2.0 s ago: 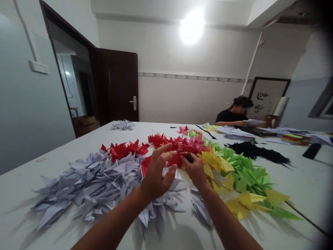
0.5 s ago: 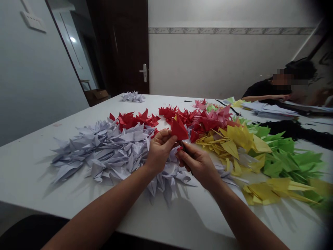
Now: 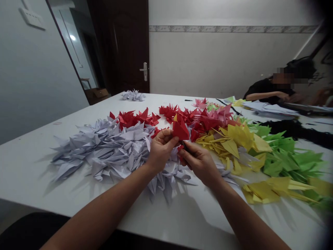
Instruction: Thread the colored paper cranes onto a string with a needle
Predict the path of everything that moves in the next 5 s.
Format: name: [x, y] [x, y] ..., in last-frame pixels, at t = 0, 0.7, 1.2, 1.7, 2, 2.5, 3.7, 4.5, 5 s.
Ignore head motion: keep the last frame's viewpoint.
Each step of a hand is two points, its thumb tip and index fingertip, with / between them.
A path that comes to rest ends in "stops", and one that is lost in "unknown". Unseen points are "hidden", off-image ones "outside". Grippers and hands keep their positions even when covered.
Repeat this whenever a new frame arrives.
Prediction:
black thread snips: [186, 148] [192, 148] [203, 141] [192, 147] [191, 145] [203, 142] [197, 145] [196, 145] [202, 135]
red paper crane: [180, 129] [179, 134] [153, 108] hidden hidden hidden hidden hidden hidden
red paper crane: hidden hidden hidden hidden hidden [162, 134] [165, 133] [159, 129] [180, 124]
left hand: [182, 137]/[176, 135] [177, 145]/[183, 151] [152, 117]/[156, 113] [175, 131]/[179, 129] [164, 133]/[168, 130] [158, 133]/[162, 128] [157, 130]/[169, 118] [159, 127]/[164, 126] [179, 124]/[174, 123]
right hand: [178, 150]/[174, 148] [185, 151]/[180, 150] [194, 141]/[192, 138] [184, 145]/[188, 153] [184, 146]/[185, 152] [195, 138]/[193, 142] [190, 141]/[189, 146] [189, 142]/[186, 147] [196, 139]/[193, 133]

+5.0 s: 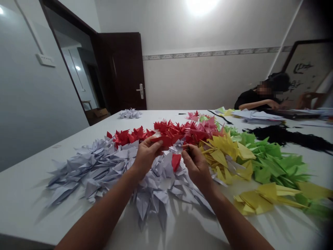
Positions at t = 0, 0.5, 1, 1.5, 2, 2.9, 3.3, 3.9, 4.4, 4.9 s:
black thread snips: [187, 149] [179, 161] [183, 162] [183, 155] [183, 159] [187, 157] [187, 158] [184, 160] [185, 156] [174, 165]
red paper crane: [165, 141] [165, 149] [166, 150] [165, 146] [170, 151] [162, 150] [132, 133] hidden hidden hidden
red paper crane: hidden hidden hidden hidden hidden hidden [153, 149] [153, 149] [149, 136] [168, 148]
left hand: [165, 141]/[162, 140] [168, 152]/[163, 149] [169, 153]/[165, 150] [164, 154]/[166, 152] [165, 157]/[168, 157] [158, 155]/[162, 154] [127, 135]/[130, 132] [146, 149]/[154, 148] [146, 141]/[149, 140] [161, 153]/[164, 153]
right hand: [182, 153]/[179, 147] [173, 159]/[170, 152] [175, 158]/[170, 154] [179, 158]/[179, 151] [177, 158]/[175, 151] [179, 156]/[179, 152] [179, 156]/[179, 153] [177, 158]/[176, 156] [179, 155]/[177, 150] [168, 166]/[164, 158]

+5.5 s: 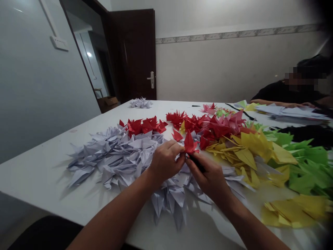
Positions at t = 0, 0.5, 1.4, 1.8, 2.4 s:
black thread snips: [196, 162] [197, 162] [207, 158] [205, 157] [211, 153]
red paper crane: [190, 145] [190, 145] [191, 147] [190, 148] [137, 124]
left hand: [182, 152]/[184, 154] [182, 152]/[184, 154] [189, 151]/[183, 148] [186, 151]/[182, 147] [141, 127]/[135, 121]
right hand: [188, 161]/[184, 156] [188, 161]/[185, 156] [199, 157]/[194, 149] [198, 155]/[193, 150] [202, 150]/[202, 146]

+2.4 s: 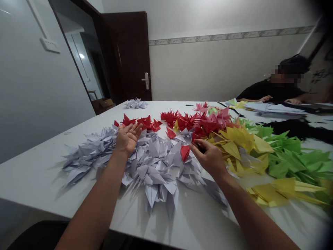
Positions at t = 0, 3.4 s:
black thread snips: [199, 147] [204, 171]
red paper crane: [185, 153] [161, 136]
left hand: [135, 126]/[129, 120] [162, 137]/[161, 132]

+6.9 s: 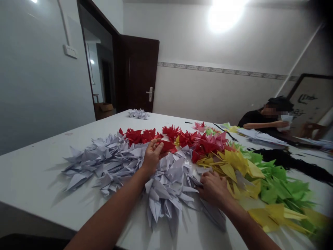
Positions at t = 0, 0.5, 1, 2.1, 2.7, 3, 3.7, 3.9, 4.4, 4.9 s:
black thread snips: [200, 185] [200, 175] [195, 170] [193, 172] [193, 173] [194, 173] [193, 173] [194, 173] [189, 169] [192, 173]
red paper crane: [166, 147] [161, 151] [166, 153] [172, 156] [172, 161] [172, 160] [174, 161] [173, 161] [172, 161] [177, 163]
left hand: [164, 143]/[160, 141] [159, 143]/[157, 141] [165, 145]/[162, 144] [168, 152]/[166, 146] [171, 155]/[171, 150] [170, 155]/[171, 149] [169, 157]/[171, 148] [168, 156]/[170, 147] [167, 157]/[171, 148] [171, 159]/[176, 151]
right hand: [199, 185]/[202, 187] [201, 176]/[201, 179] [193, 170]/[194, 172] [189, 173]/[186, 166] [188, 175]/[186, 166] [190, 174]/[187, 166] [190, 174]/[184, 168] [190, 173]/[184, 169] [190, 172]/[183, 172] [187, 174]/[181, 170]

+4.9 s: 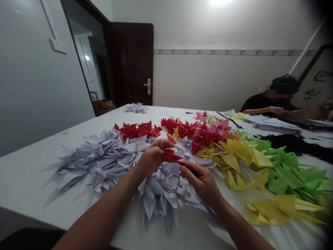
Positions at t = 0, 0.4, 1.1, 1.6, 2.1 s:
black thread snips: [187, 167] [188, 170] [188, 170] [193, 164] [206, 156]
red paper crane: [171, 158] [174, 158] [175, 157] [143, 131] [132, 132]
left hand: [164, 154]/[169, 144] [172, 157]/[175, 149] [172, 157]/[176, 149] [139, 129]/[139, 127] [129, 129]/[119, 119]
right hand: [182, 168]/[177, 164] [181, 170]/[177, 162] [182, 169]/[177, 162] [188, 164]/[186, 157] [199, 155]/[199, 151]

